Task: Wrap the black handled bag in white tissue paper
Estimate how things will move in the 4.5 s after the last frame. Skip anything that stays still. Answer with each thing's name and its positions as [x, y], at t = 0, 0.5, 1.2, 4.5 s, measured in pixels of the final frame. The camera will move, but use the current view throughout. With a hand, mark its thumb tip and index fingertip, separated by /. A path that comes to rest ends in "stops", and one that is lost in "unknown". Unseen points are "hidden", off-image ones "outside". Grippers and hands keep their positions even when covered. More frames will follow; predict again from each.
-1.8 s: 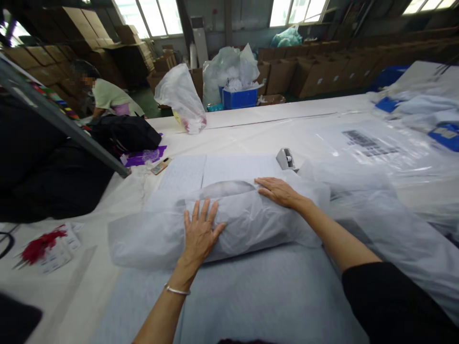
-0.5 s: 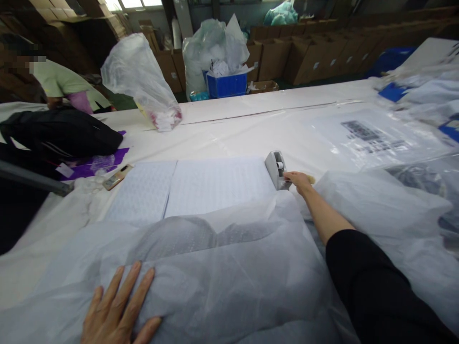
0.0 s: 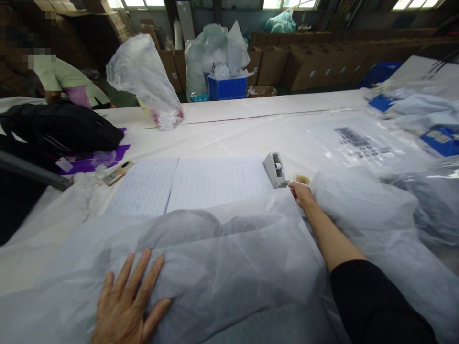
black bag wrapped in white tissue paper: [194, 272] [197, 273] [184, 278] [206, 269]
left hand: [163, 292]/[161, 262] [165, 290]/[162, 260] [169, 287]/[166, 257] [186, 293]/[164, 259]
right hand: [286, 178]/[286, 184] [298, 167]/[296, 170] [249, 241]/[255, 238] unknown

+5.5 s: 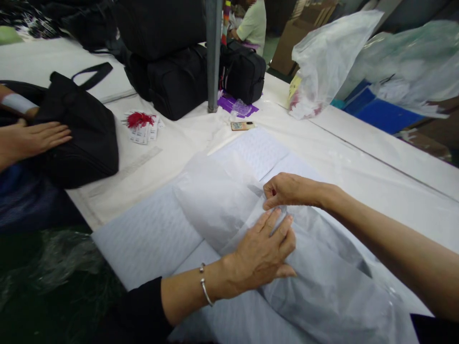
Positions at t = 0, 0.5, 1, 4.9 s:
left hand: [294, 275]/[291, 231] [293, 275]/[291, 232] [293, 273]/[292, 231] [183, 238]/[183, 215]
right hand: [266, 207]/[276, 204] [262, 207]/[258, 185] [288, 178]/[283, 176] unknown

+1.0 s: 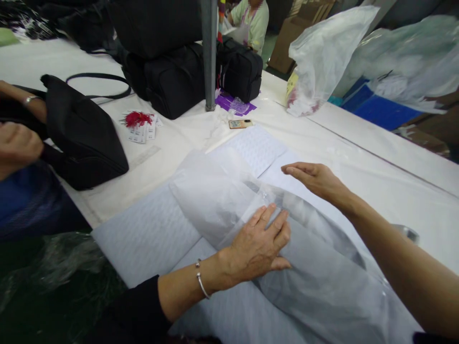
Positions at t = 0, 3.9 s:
left hand: [289, 266]/[288, 226] [181, 234]/[181, 211]

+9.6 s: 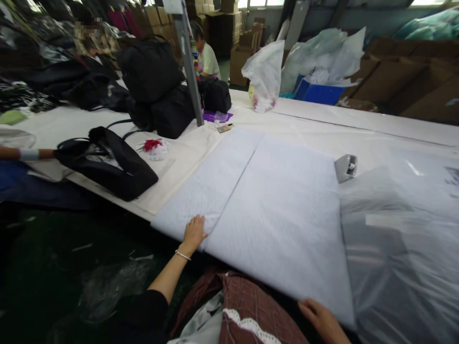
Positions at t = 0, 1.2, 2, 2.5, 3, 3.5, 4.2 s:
black bag wrapped in white tissue paper: [405, 263] [405, 263] [405, 263] [422, 277] [364, 217] stops
white tissue paper sheet: [283, 215] [283, 202] [282, 200] [275, 202] [280, 207] [280, 201] [281, 188]
left hand: [204, 233]/[205, 218] [236, 235]/[234, 234] [238, 236]/[233, 239] [228, 229]/[221, 230] [228, 230]/[220, 230] [223, 232]/[219, 232] [228, 223]/[225, 225]
right hand: [292, 298]/[292, 305] [257, 252]/[255, 250] [266, 229]/[263, 227] [361, 253]/[366, 249] [332, 244]/[338, 247] [310, 224]/[321, 219] [257, 174]/[263, 165]

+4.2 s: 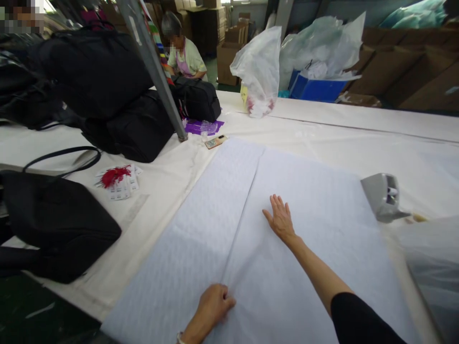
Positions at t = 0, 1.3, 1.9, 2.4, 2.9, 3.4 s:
white tissue paper sheet: [308, 248] [302, 209] stops
white tissue paper sheet: [201, 229] [210, 203] [214, 200] [218, 202] stops
left hand: [229, 301]/[224, 308] [236, 192]/[236, 193] [235, 190]/[236, 193] [243, 196]/[245, 199] [247, 195]/[246, 196] [253, 195]/[251, 195]
right hand: [265, 211]/[270, 197] [267, 202]/[271, 188] stops

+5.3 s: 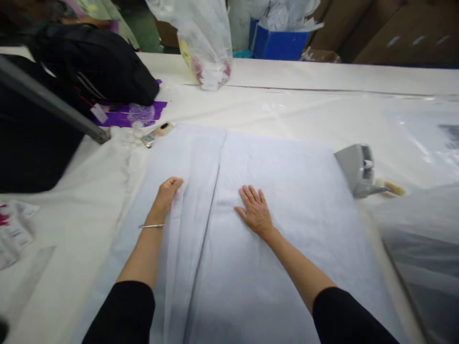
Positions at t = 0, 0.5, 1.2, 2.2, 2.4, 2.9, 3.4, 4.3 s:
white tissue paper sheet: hidden [159, 223] [178, 218] [175, 212] stops
right hand: [237, 207]/[240, 189] [237, 208]/[240, 189] [237, 207]/[239, 190] [236, 207]/[239, 190] [236, 207]/[239, 190] [268, 199]/[262, 188] [373, 175]/[376, 179] unknown

